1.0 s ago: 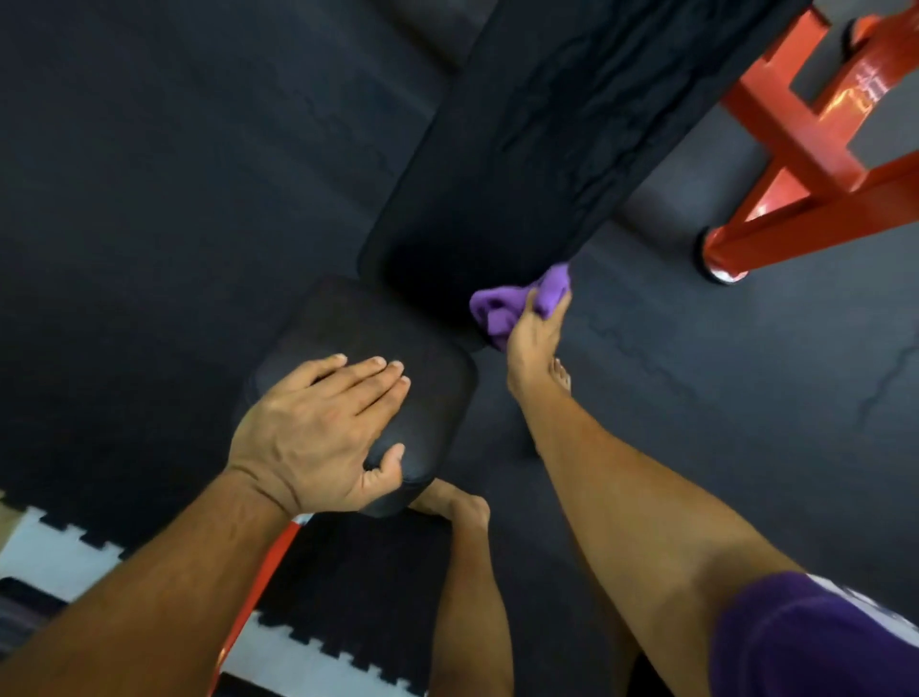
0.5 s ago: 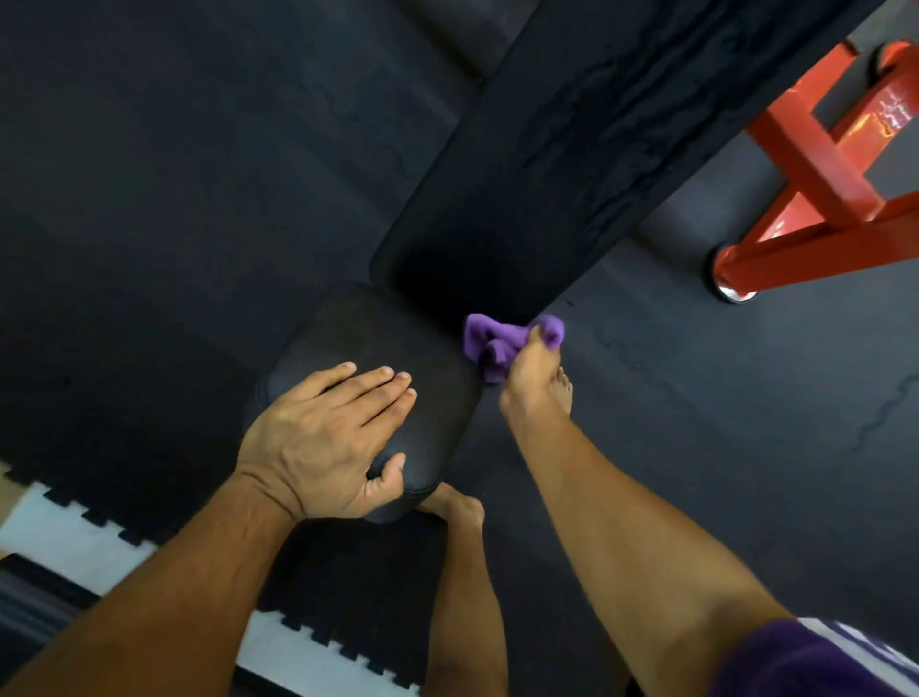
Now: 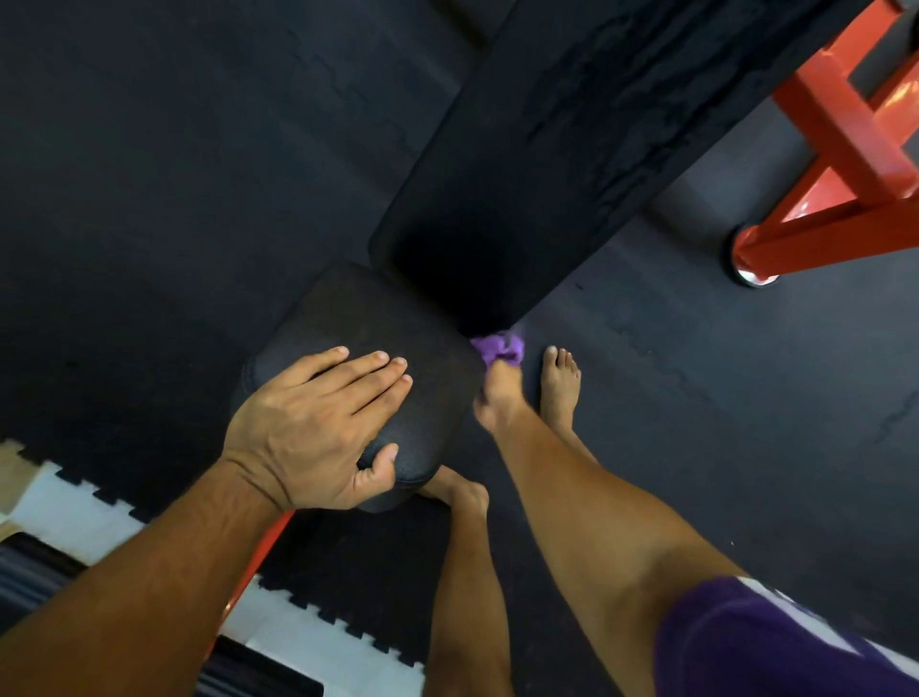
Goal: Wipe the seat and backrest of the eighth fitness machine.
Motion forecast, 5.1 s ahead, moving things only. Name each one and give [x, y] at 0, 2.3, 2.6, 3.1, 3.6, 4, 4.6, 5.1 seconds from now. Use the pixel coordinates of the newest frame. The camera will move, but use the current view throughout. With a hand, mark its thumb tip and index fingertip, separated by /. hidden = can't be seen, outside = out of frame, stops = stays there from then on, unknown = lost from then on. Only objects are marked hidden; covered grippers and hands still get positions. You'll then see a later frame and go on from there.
purple cleaning cloth: [498, 349] hidden hidden [360, 228] [481, 320] [504, 186] [421, 148] [457, 64]
left hand: [392, 431]/[396, 367] [391, 440]/[391, 374] [388, 438]/[389, 372] [389, 436]/[387, 371] [390, 443]/[388, 378] [421, 378]/[407, 327] [401, 371]/[381, 340] [399, 363]/[378, 336]

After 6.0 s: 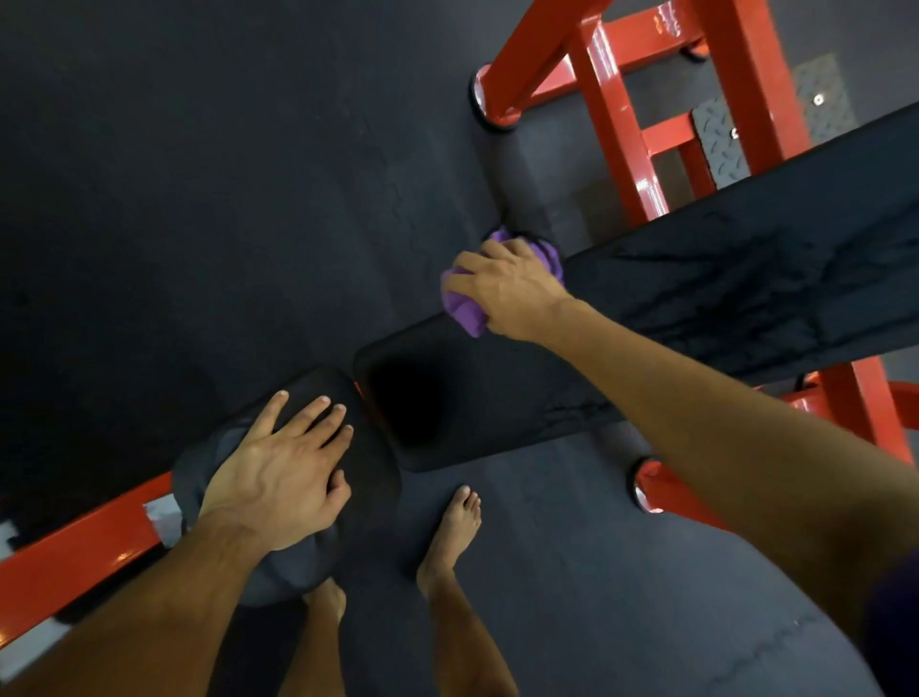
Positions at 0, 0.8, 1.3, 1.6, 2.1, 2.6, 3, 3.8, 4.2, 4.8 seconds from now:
purple cleaning cloth: [495, 280] [527, 324] [572, 419] [548, 427] [554, 458] [569, 460] [581, 445] [620, 442] [619, 424] [732, 517]
left hand: [333, 472]/[329, 432] [339, 470]/[339, 422] [345, 466]/[348, 416] [346, 472]/[348, 419] [377, 473]/[389, 417] [641, 360]/[701, 319] [647, 359]/[702, 315] [759, 298]/[844, 260] [743, 292]/[828, 264] [749, 288]/[834, 259]
right hand: [491, 320]/[459, 286] [536, 359]/[507, 313] [563, 461]/[545, 411] [538, 455]/[524, 416] [570, 459]/[575, 454] [582, 447]/[591, 441] [594, 444]/[601, 442] [656, 440]/[657, 439] [659, 421]/[656, 420] [795, 597]/[779, 593]

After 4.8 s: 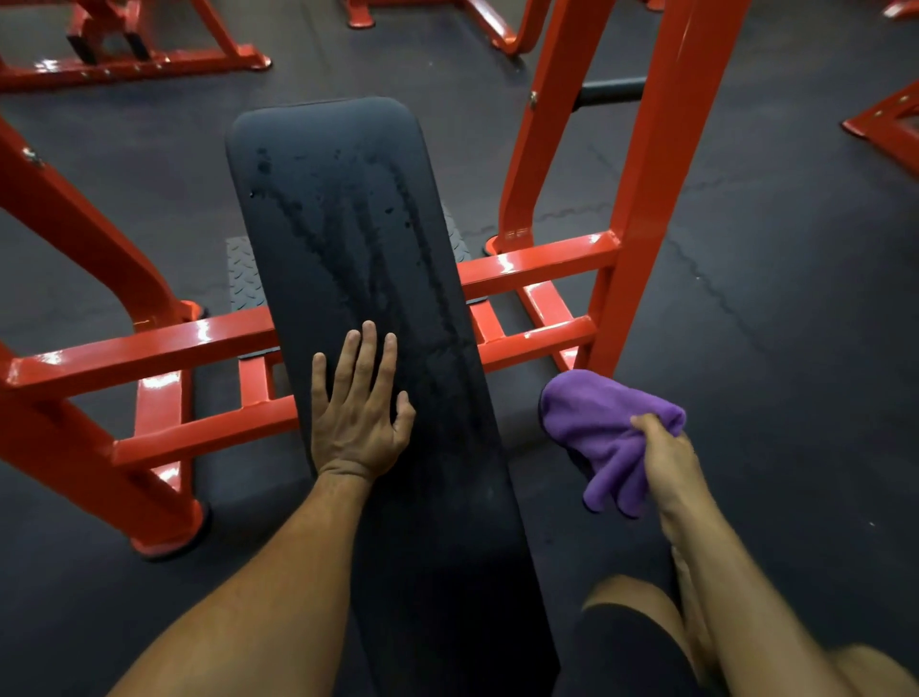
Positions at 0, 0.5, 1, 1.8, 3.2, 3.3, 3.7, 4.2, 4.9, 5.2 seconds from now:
purple cleaning cloth: [606, 431] [521, 494] [498, 490] [459, 360] [480, 341] [491, 356] [457, 387] [407, 213] [441, 311] [466, 482]
left hand: [395, 393]/[379, 335] [398, 392]/[381, 333] [398, 391]/[381, 333] [397, 390]/[381, 334] [396, 392]/[382, 335] [396, 394]/[381, 337] [389, 392]/[377, 335] [389, 395]/[375, 337] [392, 392]/[380, 335] [371, 301]/[369, 250]
right hand: [675, 399]/[673, 412] [518, 472]/[498, 499] [483, 520]/[509, 449] [463, 355]/[474, 337] [479, 303]/[479, 308] [492, 315]/[492, 323] [459, 433]/[452, 379] [412, 238]/[405, 192] [451, 309]/[436, 268] [462, 508]/[475, 431]

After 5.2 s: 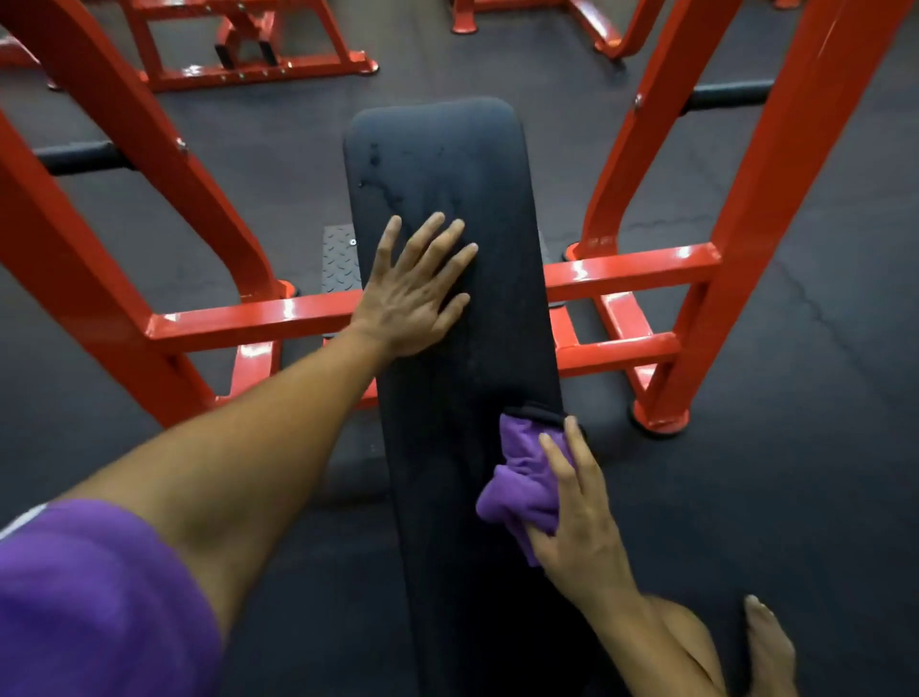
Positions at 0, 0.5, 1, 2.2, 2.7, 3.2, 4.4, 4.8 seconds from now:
purple cleaning cloth: [528, 481] [486, 482] [470, 410] [461, 466] [416, 483] [475, 383] [411, 363] [405, 559]
left hand: [456, 293]/[460, 245] [449, 293]/[466, 240] [449, 297]/[467, 245] [495, 608]/[477, 548] [499, 620]/[480, 557] [489, 503]/[471, 454] [507, 543]/[476, 490] [504, 550]/[478, 508]
right hand: [521, 507]/[544, 433] [454, 511]/[437, 463] [446, 447]/[427, 408] [461, 470]/[431, 455] [436, 511]/[402, 517] [483, 382]/[444, 338] [405, 378]/[370, 370] [383, 578]/[391, 572]

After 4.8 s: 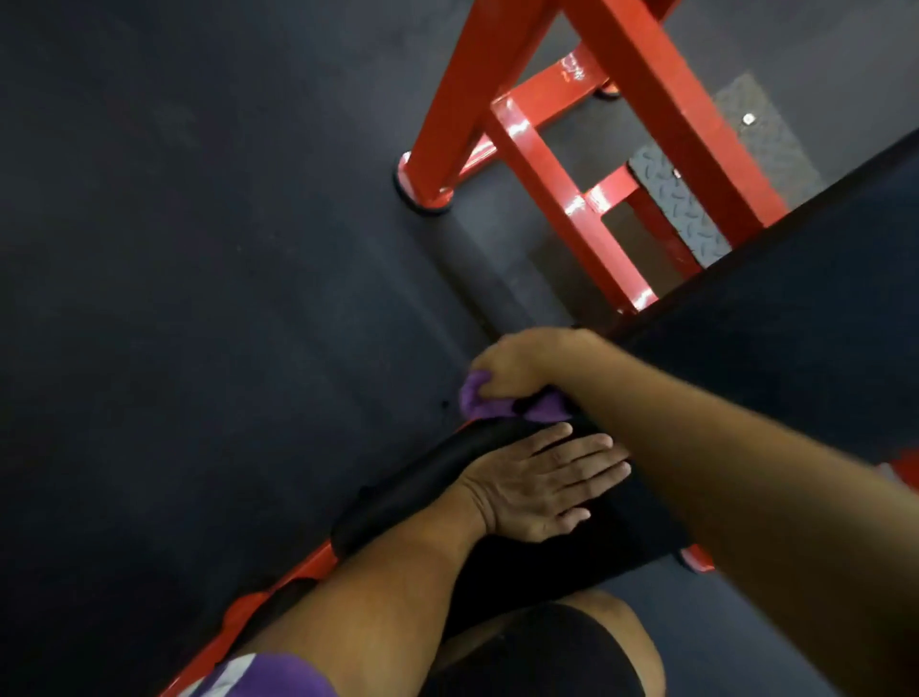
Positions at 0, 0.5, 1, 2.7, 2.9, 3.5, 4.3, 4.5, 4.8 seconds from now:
purple cleaning cloth: [505, 402] [609, 334] [497, 404] [826, 185] outside outside outside outside outside
right hand: [480, 392]/[481, 393] [578, 356]/[564, 357] [497, 404]/[485, 408] [754, 201]/[759, 185] [890, 234]/[913, 198] outside outside outside outside

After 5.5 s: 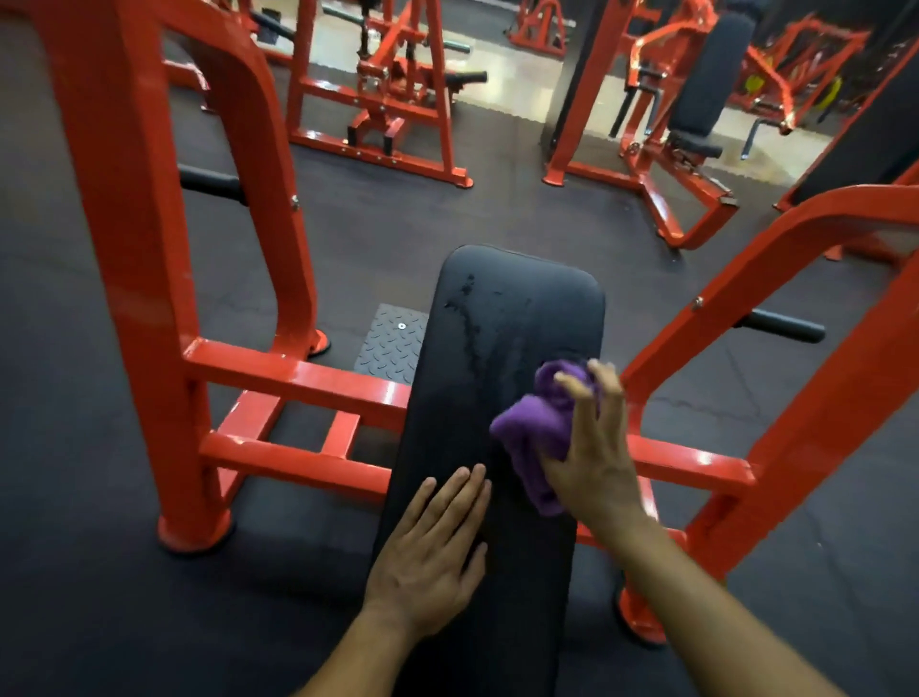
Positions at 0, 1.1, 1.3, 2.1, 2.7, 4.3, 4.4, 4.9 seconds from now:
purple cleaning cloth: [546, 428] [453, 333] [500, 361] [467, 272] [488, 278] [454, 242] [466, 235] [600, 291]
left hand: [481, 541]/[483, 479] [477, 545]/[481, 480] [477, 545]/[475, 475] [491, 441]/[500, 392] [489, 446]/[504, 392] stops
right hand: [544, 433]/[562, 376] [432, 358]/[429, 324] [485, 363]/[484, 332] [444, 270]/[446, 248] [472, 278]/[473, 256] [416, 228]/[420, 224] [422, 230]/[426, 226] [584, 275]/[573, 269]

